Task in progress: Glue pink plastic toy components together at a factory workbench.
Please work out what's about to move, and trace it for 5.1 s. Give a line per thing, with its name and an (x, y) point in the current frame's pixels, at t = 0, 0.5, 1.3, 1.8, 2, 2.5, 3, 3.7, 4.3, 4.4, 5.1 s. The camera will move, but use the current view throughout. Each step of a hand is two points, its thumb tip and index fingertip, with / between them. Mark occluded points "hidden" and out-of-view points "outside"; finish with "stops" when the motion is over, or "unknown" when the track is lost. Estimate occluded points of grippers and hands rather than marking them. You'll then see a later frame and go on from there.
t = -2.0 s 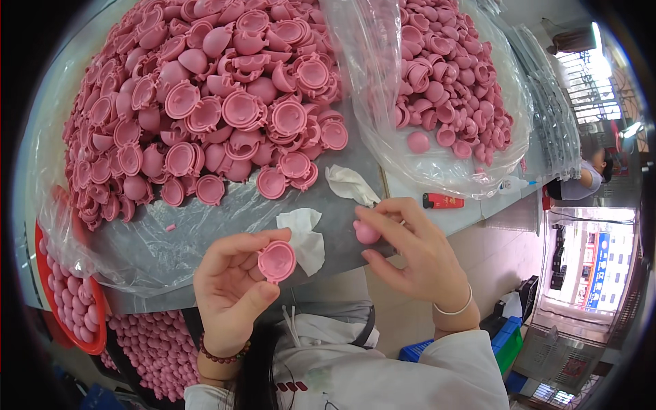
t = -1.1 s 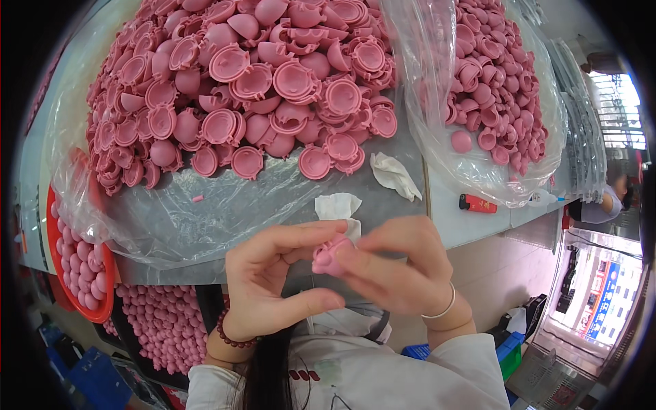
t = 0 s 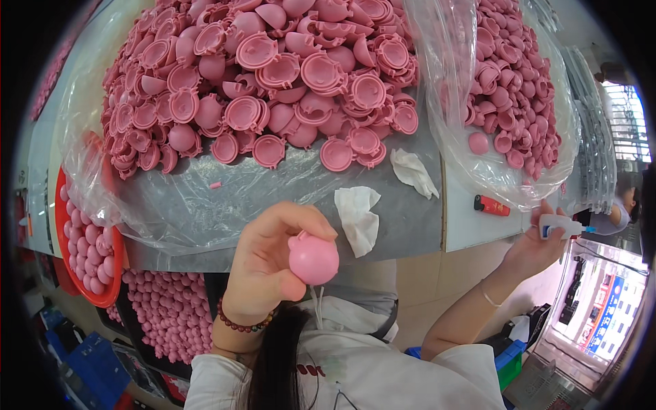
pink rimmed half-shell: (312, 254) (314, 282) (87, 236) (88, 248) (88, 248) hidden hidden hidden hidden hidden hidden
pink dome cap: (315, 261) (310, 284) (87, 236) (88, 248) (88, 248) hidden hidden hidden hidden hidden hidden
glue bottle with blue nozzle: (559, 227) (456, 216) (450, 211) (459, 222) (434, 274) (483, 240) (472, 241) (488, 219) (442, 299) (442, 299) (460, 287)
pink rimmed half-shell: hidden hidden hidden hidden (322, 234) (371, 236) (412, 237) (344, 228) (351, 236) (351, 237) (354, 241)
left hand: (313, 298)/(313, 224) (315, 322)/(314, 258) (88, 220)/(72, 208) (190, 189)/(172, 191) (333, 244)/(317, 225) (412, 307)/(435, 263) (410, 376)/(455, 357) (334, 257)/(333, 195) (341, 265)/(341, 203) (342, 265)/(342, 204) (354, 269)/(343, 209)
right hand: (563, 229)/(560, 210) (466, 225)/(437, 197) (460, 219)/(437, 190) (478, 220)/(437, 193) (456, 267)/(406, 235) (485, 252)/(448, 233) (493, 257)/(442, 230) (512, 235)/(488, 184) (415, 359)/(413, 256) (418, 356)/(414, 255) (407, 333)/(433, 240)

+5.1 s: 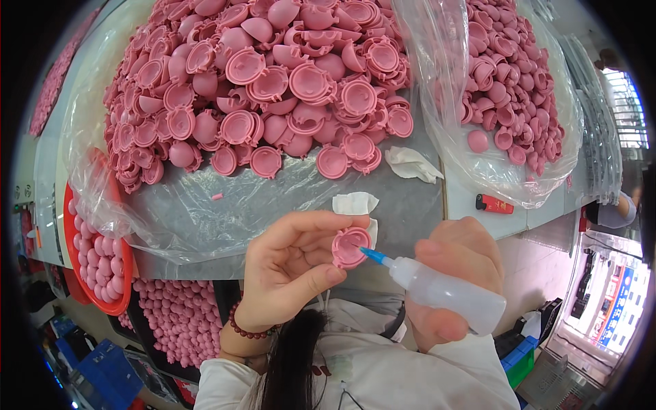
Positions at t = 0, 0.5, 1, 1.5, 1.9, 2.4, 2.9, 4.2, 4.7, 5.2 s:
glue bottle with blue nozzle: (449, 294) (452, 288) (458, 297) (476, 299) (566, 204) (563, 202) stops
pink rimmed half-shell: (351, 247) (352, 249) (346, 245) (346, 245) (338, 246) (333, 242) (334, 243) (358, 258) (357, 255) (353, 261)
pink dome cap: hidden hidden hidden hidden hidden hidden (529, 178) (369, 259) (366, 257) (356, 266)
left hand: (350, 275)/(339, 216) (342, 276)/(347, 220) (339, 273)/(333, 218) (341, 275)/(331, 217) (334, 277)/(322, 216) (330, 271)/(314, 211) (333, 270)/(314, 211) (355, 286)/(348, 238) (359, 284)/(354, 233) (366, 297)/(357, 243)
right hand: (399, 338)/(423, 246) (414, 332)/(428, 237) (423, 340)/(439, 253) (475, 347)/(474, 262) (560, 200)/(570, 205) (535, 180)/(546, 176) (536, 175)/(540, 162) (374, 279)/(380, 235) (369, 275)/(377, 244) (465, 239)/(483, 225)

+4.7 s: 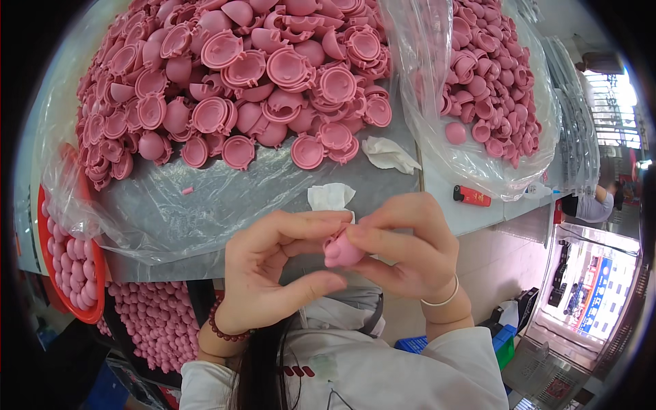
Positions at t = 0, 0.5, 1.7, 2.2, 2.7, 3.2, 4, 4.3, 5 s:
glue bottle with blue nozzle: (536, 191) (536, 191) (511, 215) (432, 217) (420, 215) (421, 213) (394, 240) (332, 220) (328, 208)
pink rimmed half-shell: (336, 248) (331, 255) (295, 257) (292, 266) (80, 246) hidden hidden hidden hidden
pink dome cap: (345, 250) (335, 260) (293, 260) (290, 267) (80, 246) hidden hidden hidden hidden
left hand: (339, 279)/(332, 225) (347, 292)/(336, 236) (285, 303)/(296, 226) (284, 303)/(298, 240) (78, 252)/(66, 237) (172, 208)/(149, 176) (326, 285)/(300, 247) (307, 243)/(300, 208) (311, 233)/(299, 193)
right hand: (348, 269)/(358, 236) (445, 230)/(464, 215) (516, 224)/(502, 189) (441, 230)/(414, 198) (430, 224)/(404, 197) (428, 222)/(403, 195) (402, 267)/(368, 236) (374, 270)/(349, 229) (372, 266)/(347, 231)

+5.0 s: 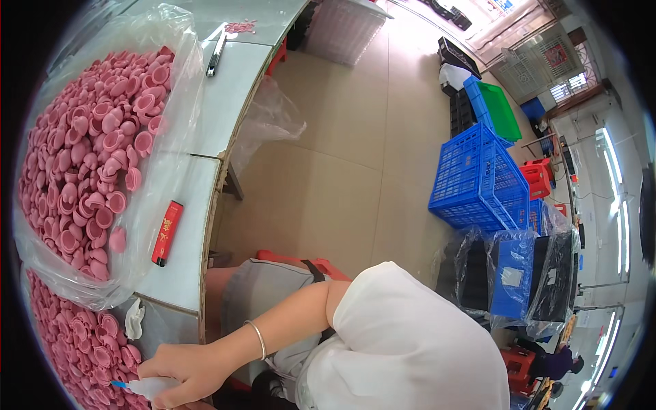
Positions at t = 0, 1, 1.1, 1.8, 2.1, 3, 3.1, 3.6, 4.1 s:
glue bottle with blue nozzle: (156, 388) (158, 348) (156, 344) (162, 408) (155, 406) (159, 408) (154, 406) (154, 395) (176, 404)
left hand: (165, 406)/(151, 395) outside/(154, 396) (180, 409)/(158, 394) (183, 407)/(156, 388) (185, 407)/(157, 389) (182, 407)/(157, 388) (181, 408)/(158, 388) (186, 408)/(159, 391) (180, 409)/(158, 392)
right hand: (169, 406)/(163, 392) (158, 367)/(144, 344) (158, 365)/(144, 337) outside/(154, 401) outside/(147, 397) outside/(153, 399) outside/(148, 395) outside/(146, 375) outside/(165, 394)

